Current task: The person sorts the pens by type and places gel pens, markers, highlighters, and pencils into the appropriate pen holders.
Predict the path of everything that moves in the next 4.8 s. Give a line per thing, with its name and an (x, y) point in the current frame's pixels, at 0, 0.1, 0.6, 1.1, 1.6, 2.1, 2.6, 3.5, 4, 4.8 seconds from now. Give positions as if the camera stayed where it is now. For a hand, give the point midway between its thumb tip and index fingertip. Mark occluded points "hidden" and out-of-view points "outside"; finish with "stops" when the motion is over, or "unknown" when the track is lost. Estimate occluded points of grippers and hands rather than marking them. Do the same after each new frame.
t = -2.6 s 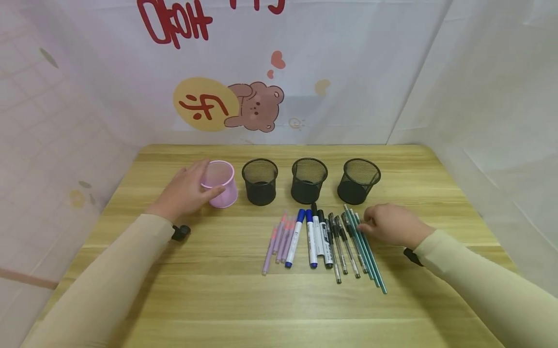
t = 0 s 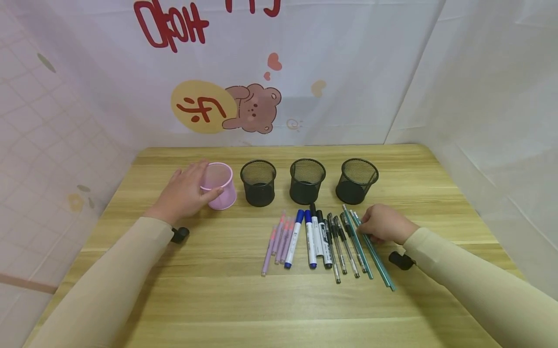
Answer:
green pencil with white eraser: (374, 251) (375, 251) (370, 235) (346, 215) (308, 202) (262, 180) (237, 167) (225, 180) (222, 186) (222, 186)
right hand: (362, 233) (362, 233) (357, 217) (337, 204) (300, 190) (263, 175) (241, 164) (226, 180) (230, 182) (310, 196)

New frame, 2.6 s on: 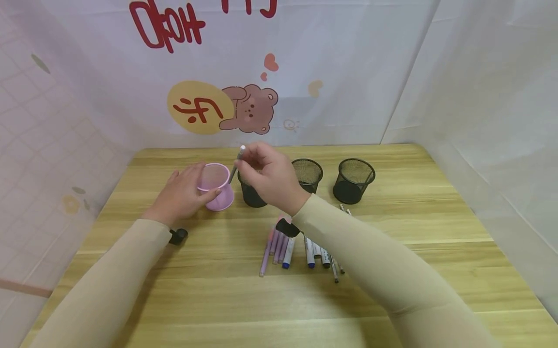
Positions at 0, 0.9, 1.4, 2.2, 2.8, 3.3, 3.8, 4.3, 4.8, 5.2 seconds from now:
green pencil with white eraser: (235, 167) (222, 180) (219, 186) stops
green pencil with white eraser: (369, 250) (369, 250) (369, 250) (369, 250) (369, 250) (371, 245) (375, 243) (372, 233) (371, 230) (370, 226)
right hand: (238, 164) (223, 180) (227, 183) (308, 196) (359, 225) (362, 239) (364, 235) (367, 232) (367, 229) (361, 223)

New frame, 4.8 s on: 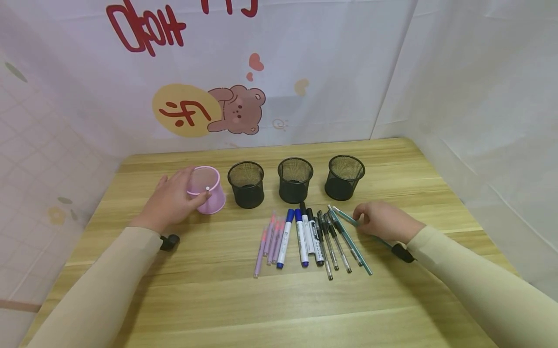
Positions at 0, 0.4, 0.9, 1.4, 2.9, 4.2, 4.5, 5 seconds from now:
green pencil with white eraser: (361, 227) (359, 223) (343, 215) (321, 204) (252, 185) (218, 164) (211, 162) (205, 162)
right hand: (359, 226) (353, 220) (337, 210) (317, 203) (252, 187) (215, 166) (209, 163) (203, 163)

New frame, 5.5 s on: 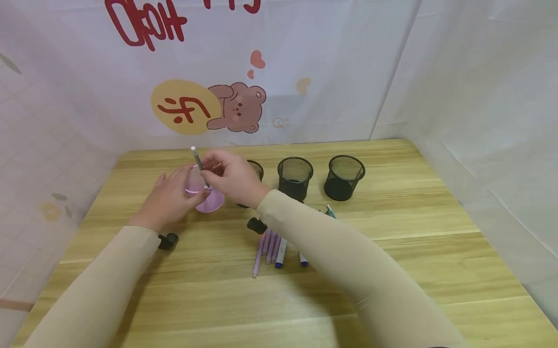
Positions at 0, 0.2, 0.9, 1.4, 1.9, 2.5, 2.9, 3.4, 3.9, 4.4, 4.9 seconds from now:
green pencil with white eraser: (201, 168) (201, 172) (203, 189) stops
green pencil with white eraser: (331, 211) (331, 211) (331, 211) (331, 211) (331, 211) (331, 211) (331, 211) (350, 241) (354, 239) stops
right hand: (199, 170) (201, 177) (212, 179) (248, 178) (289, 190) (328, 210) (341, 225) (342, 234) (346, 231) stops

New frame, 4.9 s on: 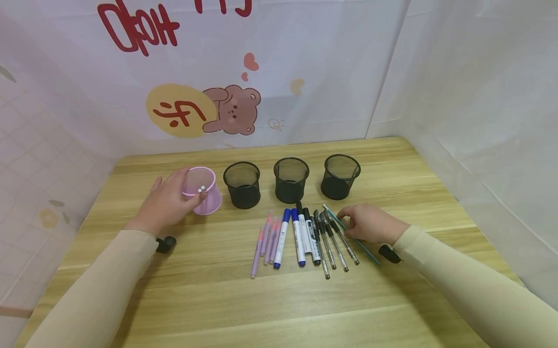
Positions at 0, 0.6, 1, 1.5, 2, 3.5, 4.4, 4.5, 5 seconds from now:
green pencil with white eraser: (351, 234) (350, 227) (346, 221) (333, 211) (310, 205) (233, 170) (218, 164) (217, 164) (208, 172)
right hand: (343, 228) (342, 221) (339, 215) (330, 208) (308, 203) (233, 175) (216, 167) (215, 167) (206, 175)

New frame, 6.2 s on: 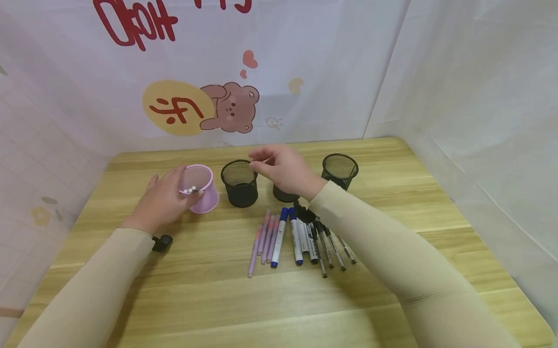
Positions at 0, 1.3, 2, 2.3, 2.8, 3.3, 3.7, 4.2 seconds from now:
left hand: (194, 179) (192, 177) (195, 157) (227, 163) (259, 181) (250, 178) (244, 175) (240, 176)
right hand: (249, 163) (328, 205) (332, 211) (331, 213) (331, 219) (332, 225) stops

